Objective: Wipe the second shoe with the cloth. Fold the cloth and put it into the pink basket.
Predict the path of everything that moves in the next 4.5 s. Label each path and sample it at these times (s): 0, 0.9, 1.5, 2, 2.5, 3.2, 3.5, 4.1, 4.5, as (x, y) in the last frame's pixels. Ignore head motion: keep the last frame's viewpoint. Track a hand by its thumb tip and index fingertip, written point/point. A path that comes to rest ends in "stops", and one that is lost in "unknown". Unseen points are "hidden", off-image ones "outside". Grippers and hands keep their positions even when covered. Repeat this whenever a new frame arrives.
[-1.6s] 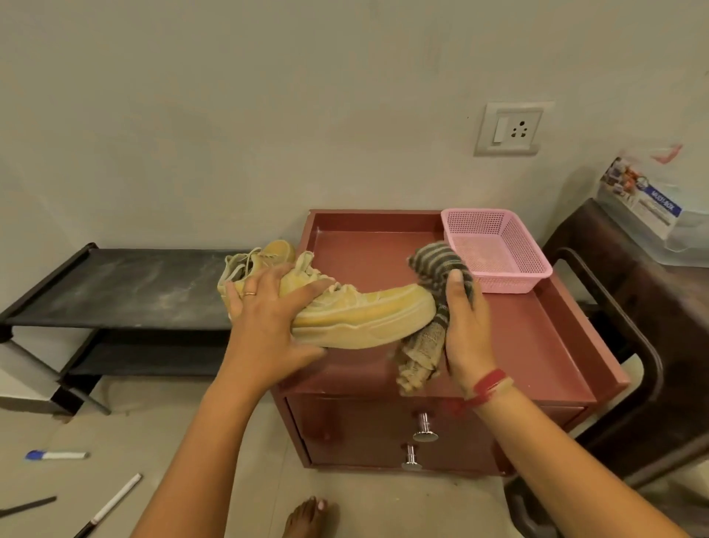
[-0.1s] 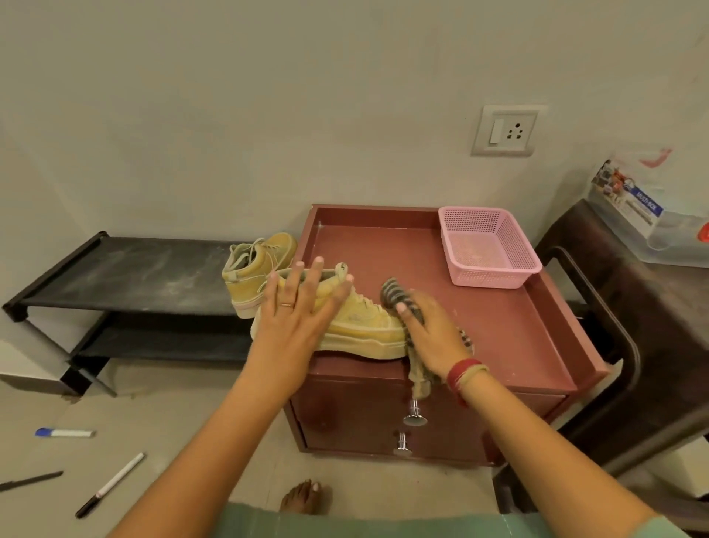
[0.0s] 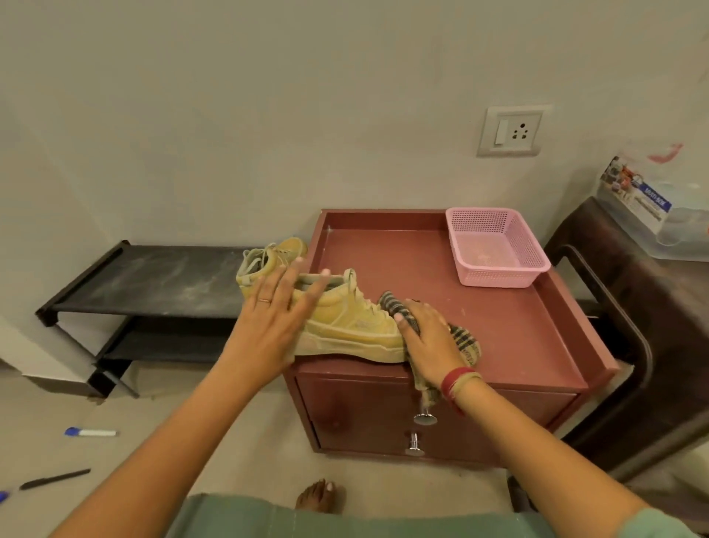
yellow sneaker: (330, 322) (236, 301) (216, 263) (233, 270) (231, 265) (226, 274) stops
striped checked cloth: (427, 333) (413, 317) (388, 330) (382, 327) (390, 326) (405, 331) (387, 316) (390, 311) (370, 319)
left hand: (292, 343)/(323, 273) (214, 389)/(159, 307) (224, 298)/(189, 262) (237, 302)/(218, 274) (236, 298)/(217, 259) (385, 319)/(358, 275) (369, 301)/(367, 294) (386, 296)/(397, 302) (330, 268)/(348, 272)
right hand: (395, 314)/(399, 302) (375, 347)/(363, 312) (332, 348)/(334, 311) (335, 343)/(335, 308) (343, 332)/(340, 314) (422, 302)/(411, 293) (413, 287)/(417, 276) (403, 278)/(389, 279) (395, 292)/(392, 275)

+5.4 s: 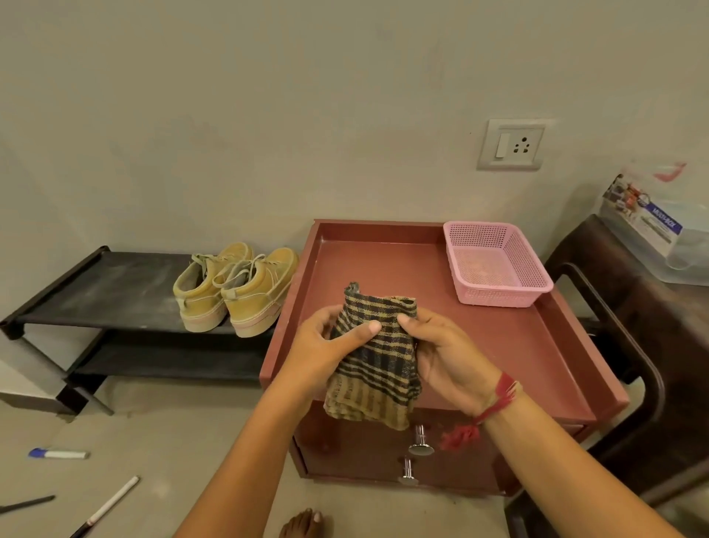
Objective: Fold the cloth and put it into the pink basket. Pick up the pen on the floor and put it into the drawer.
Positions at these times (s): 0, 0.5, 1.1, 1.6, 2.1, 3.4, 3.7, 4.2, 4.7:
striped checked cloth: (374, 355) (386, 361) (388, 357) (410, 340) (494, 243) (478, 264) (487, 261) stops
left hand: (379, 328)/(361, 311) (346, 306)/(329, 296) (353, 329)/(340, 303) (397, 358)/(389, 306) (499, 255)/(478, 211) (479, 267)/(480, 251) (423, 303)/(424, 285) (246, 427)/(250, 421) (196, 413)/(202, 400)
right hand: (398, 318)/(374, 309) (408, 309)/(420, 309) (413, 327)/(413, 319) (437, 352)/(425, 287) (528, 247)/(521, 205) (512, 255)/(496, 248) (511, 303)/(493, 289) (415, 406)/(398, 399) (376, 361)/(359, 352)

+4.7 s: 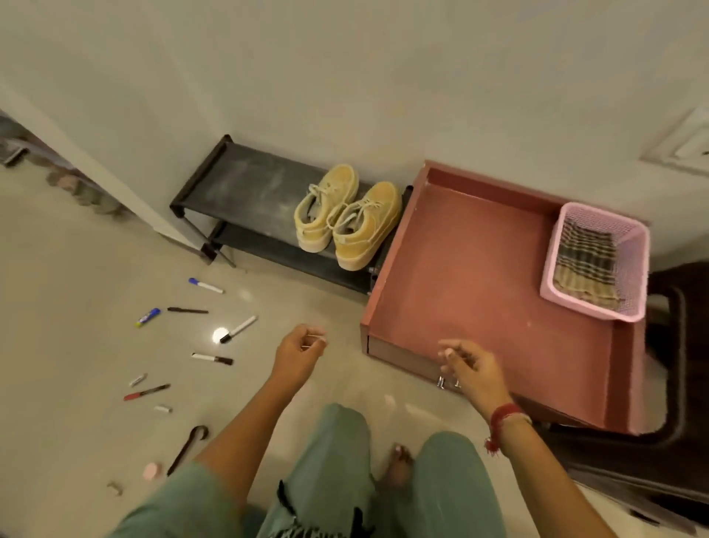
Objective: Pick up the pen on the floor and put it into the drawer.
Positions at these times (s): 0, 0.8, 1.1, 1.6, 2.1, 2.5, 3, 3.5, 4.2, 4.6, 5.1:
white marker with blue cap: (206, 286) (206, 286) (206, 286) (206, 286) (206, 286) (206, 286) (151, 315) (172, 375) (143, 379) (163, 402) (158, 400)
white marker with black cap: (238, 328) (238, 328) (238, 328) (238, 328) (238, 328) (238, 328) (238, 328) (239, 331) (155, 368) (178, 404) (178, 404)
white pen with black cap: (213, 358) (213, 358) (213, 358) (213, 358) (213, 358) (213, 358) (213, 358) (213, 358) (213, 358) (207, 356) (177, 375)
left hand: (321, 345)/(325, 338) outside outside (27, 325)/(32, 330) (109, 345)/(115, 353) (185, 360)/(188, 362) (132, 328)/(151, 332) (167, 369)/(164, 367) (128, 380)/(138, 372) (154, 394)/(150, 400) (142, 393)/(149, 390)
right hand: (449, 353)/(438, 347) (270, 379)/(259, 389) (136, 279)/(133, 289) (114, 224)/(124, 232) (159, 263)/(157, 267) (208, 292)/(215, 286) (162, 318)/(164, 315) (232, 330)/(231, 321) (145, 365)/(147, 363) (189, 369)/(192, 358) (169, 378)/(159, 375)

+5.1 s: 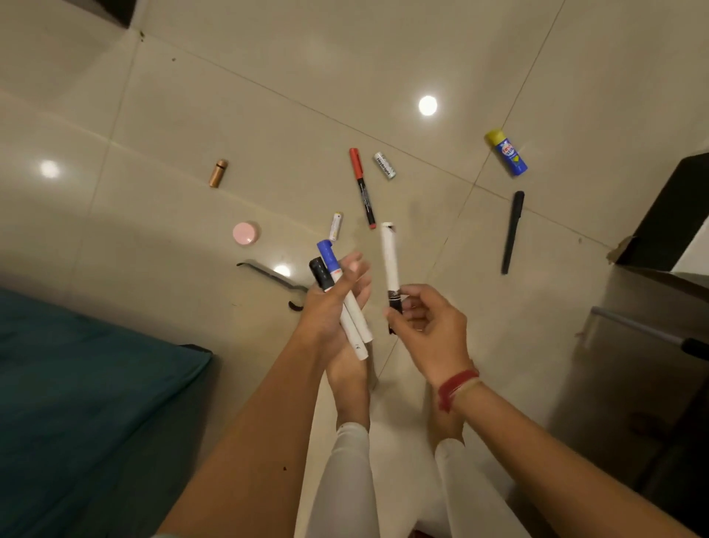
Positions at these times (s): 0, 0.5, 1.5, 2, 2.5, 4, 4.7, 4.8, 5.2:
white marker with blue cap: (346, 292) (386, 268) (292, 274) (244, 309) (268, 317) hidden hidden hidden outside
white marker with black cap: (339, 310) (380, 282) (295, 287) (249, 316) (279, 326) hidden hidden hidden outside
white pen with black cap: (391, 275) (393, 274) (315, 282) (272, 310) (291, 316) hidden hidden hidden outside
slim black pen: (513, 232) (513, 232) (306, 278) (269, 308) (288, 310) hidden outside outside outside
black pen with red cap: (362, 189) (362, 189) (362, 189) (353, 187) (280, 300) hidden hidden hidden hidden
left hand: (359, 262)/(364, 255) (412, 246)/(407, 249) (320, 248)/(311, 253) (315, 298)/(319, 319) (297, 284)/(290, 289) unknown
right hand: (387, 311)/(395, 291) (506, 254)/(529, 250) (373, 249)/(369, 246) (360, 219)/(361, 212) (306, 324)/(299, 314) unknown

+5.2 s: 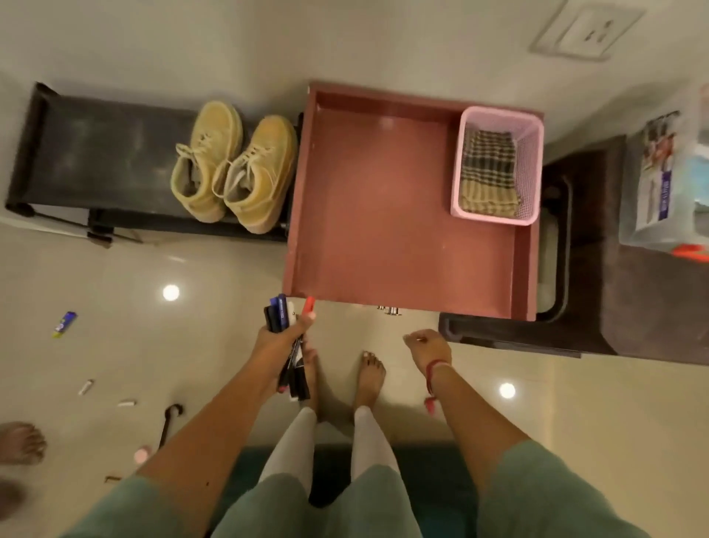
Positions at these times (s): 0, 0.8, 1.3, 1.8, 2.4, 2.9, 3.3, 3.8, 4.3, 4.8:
white marker with blue cap: (282, 338) (298, 352) (334, 356) (350, 354) (346, 343) (359, 342) (358, 342) (359, 341) (370, 342) (361, 343)
white marker with black cap: (277, 348) (297, 362) (330, 365) (347, 362) (341, 350) (354, 348) (354, 349) (353, 346) (364, 344) (355, 348)
white pen with black cap: (297, 349) (319, 356) (353, 360) (366, 359) (360, 345) (379, 342) (421, 340) (448, 325) (453, 327) (453, 327)
slim black pen: (289, 344) (303, 356) (337, 360) (355, 357) (347, 346) (361, 347) (362, 346) (366, 342) (380, 342) (441, 325)
black pen with red cap: (302, 335) (320, 350) (356, 358) (420, 354) (459, 325) (458, 334) stops
red-brown drawer with metal knob: (390, 308) (397, 335) (393, 346) stops
left hand: (315, 316)/(307, 328) (318, 336)/(319, 328) (357, 344)/(357, 334) (373, 344)/(374, 335) (363, 333)/(366, 322) (383, 336)/(378, 330) (380, 330)/(372, 326) (363, 328)/(373, 323) (381, 332)/(378, 327) (359, 331)/(367, 326)
right hand: (405, 337)/(408, 339) (421, 363)/(423, 363) (409, 366)/(410, 370) (416, 363)/(413, 360) (455, 341)/(452, 335) (383, 348)/(385, 341) (414, 346)/(418, 341) (454, 334)/(457, 329) (374, 353)/(378, 344) (438, 333)/(443, 331)

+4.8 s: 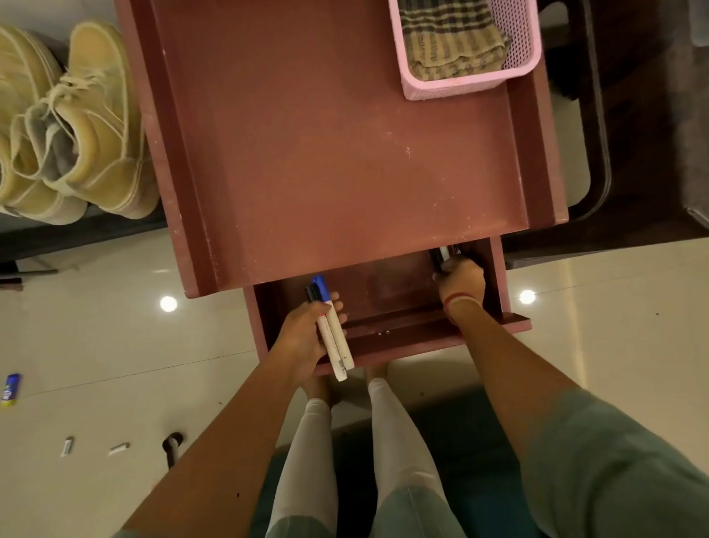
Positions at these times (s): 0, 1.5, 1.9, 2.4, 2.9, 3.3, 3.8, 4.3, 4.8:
white marker with blue cap: (336, 322) (439, 265) (436, 270) (436, 270) (436, 270) (436, 270) hidden hidden hidden
white marker with black cap: (327, 333) (326, 325) (350, 317) (420, 271) (427, 269) (439, 309) hidden hidden hidden
left hand: (328, 307)/(338, 297) (321, 301)/(324, 293) (355, 293)/(343, 285) (335, 295)/(331, 296) (312, 298)/(312, 298) (220, 377)/(226, 372) outside outside outside
right hand: (436, 275)/(442, 270) (431, 279)/(450, 276) (345, 344)/(352, 337) (416, 290)/(434, 283) (423, 285)/(442, 282) (381, 374)/(388, 384) (225, 518)/outside outside outside

